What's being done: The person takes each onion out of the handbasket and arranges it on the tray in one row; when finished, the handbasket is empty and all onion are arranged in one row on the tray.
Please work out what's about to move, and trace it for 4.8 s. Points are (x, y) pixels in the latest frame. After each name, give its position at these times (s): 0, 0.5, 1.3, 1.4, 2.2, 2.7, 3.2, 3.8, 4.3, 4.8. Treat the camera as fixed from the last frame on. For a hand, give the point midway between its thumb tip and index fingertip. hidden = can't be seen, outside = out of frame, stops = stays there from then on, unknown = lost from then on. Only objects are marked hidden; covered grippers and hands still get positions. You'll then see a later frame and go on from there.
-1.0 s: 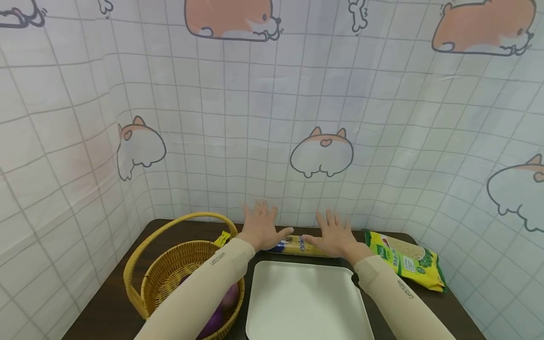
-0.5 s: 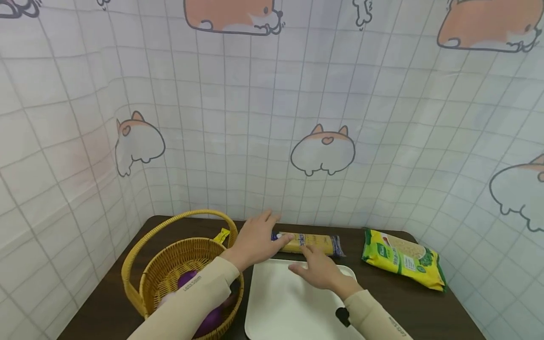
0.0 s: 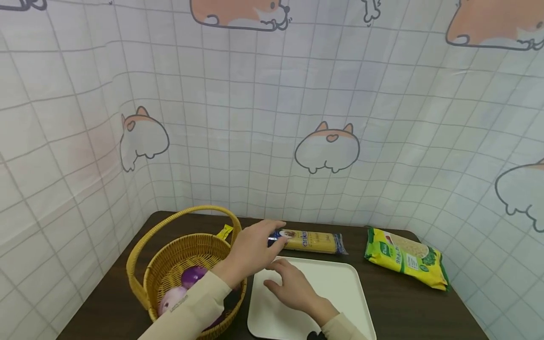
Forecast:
white and purple onion: (229, 287) (229, 287) (229, 287) (223, 289) (221, 289) (221, 287) (228, 278) (255, 268) (268, 268) (270, 273)
left hand: (285, 229) (252, 214) (135, 218) (138, 231) (163, 254) stops
right hand: (264, 270) (247, 278) (223, 284) (221, 287) (220, 283) (221, 281) (225, 272) (249, 260) (264, 261) (269, 267)

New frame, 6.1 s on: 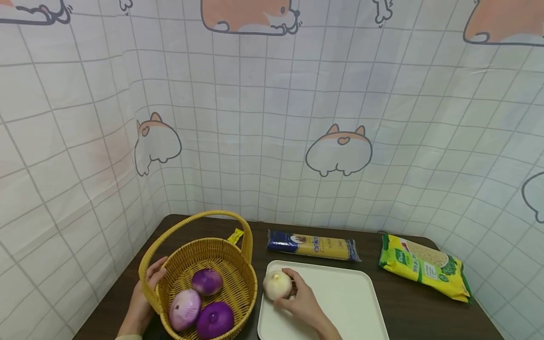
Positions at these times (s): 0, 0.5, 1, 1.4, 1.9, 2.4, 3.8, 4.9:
right hand: (277, 280) (276, 281) (276, 281) (275, 281) (276, 281) (278, 276) (213, 312) (208, 312)

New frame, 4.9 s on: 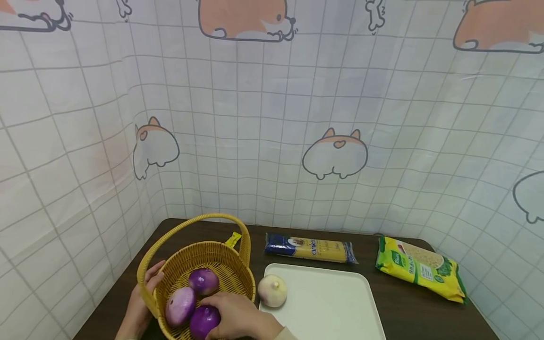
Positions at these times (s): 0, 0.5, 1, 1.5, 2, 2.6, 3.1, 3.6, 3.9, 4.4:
deep purple onion: (206, 322) (205, 321) (210, 312) (224, 299) (247, 286) (276, 271) (297, 269) (308, 272) (308, 280) (307, 289)
right hand: (205, 315) (205, 315) (206, 304) (220, 291) (242, 278) (271, 265) (290, 263) (302, 264) (304, 273) (302, 283)

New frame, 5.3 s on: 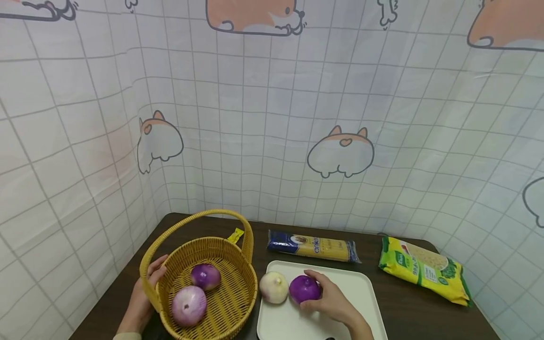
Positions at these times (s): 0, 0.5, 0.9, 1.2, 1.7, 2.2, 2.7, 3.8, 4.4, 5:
right hand: (300, 282) (303, 282) (305, 285) (304, 285) (306, 283) (306, 268) (275, 271) (215, 297) (196, 304) (189, 304)

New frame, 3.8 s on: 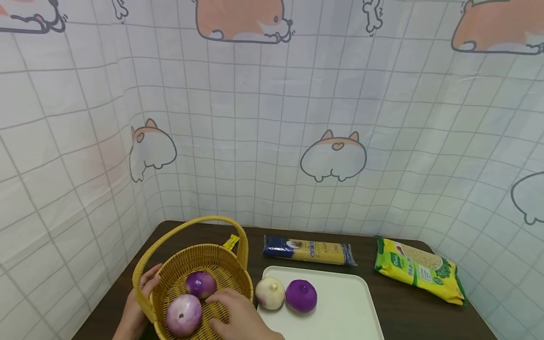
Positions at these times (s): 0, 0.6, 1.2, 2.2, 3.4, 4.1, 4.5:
purple onion with a pale lilac end: (184, 314) (184, 315) (180, 318) (184, 323) (202, 308) (234, 293) (255, 291)
right hand: (210, 304) (190, 313) (184, 313) (185, 317) (199, 300) (230, 285) (249, 281)

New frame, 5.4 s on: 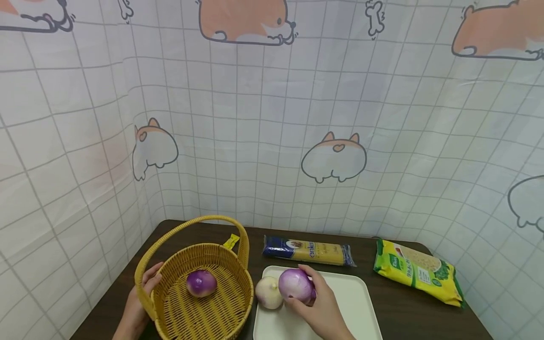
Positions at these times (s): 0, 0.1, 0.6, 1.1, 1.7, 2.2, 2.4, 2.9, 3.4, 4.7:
purple onion with a pale lilac end: (296, 286) (300, 286) (325, 285) (337, 289) (342, 294) (339, 296) (338, 296) (337, 297) (335, 300) (333, 301)
right hand: (290, 277) (294, 277) (318, 275) (329, 278) (335, 284) (331, 283) (331, 282) (334, 283) (329, 292) (328, 293)

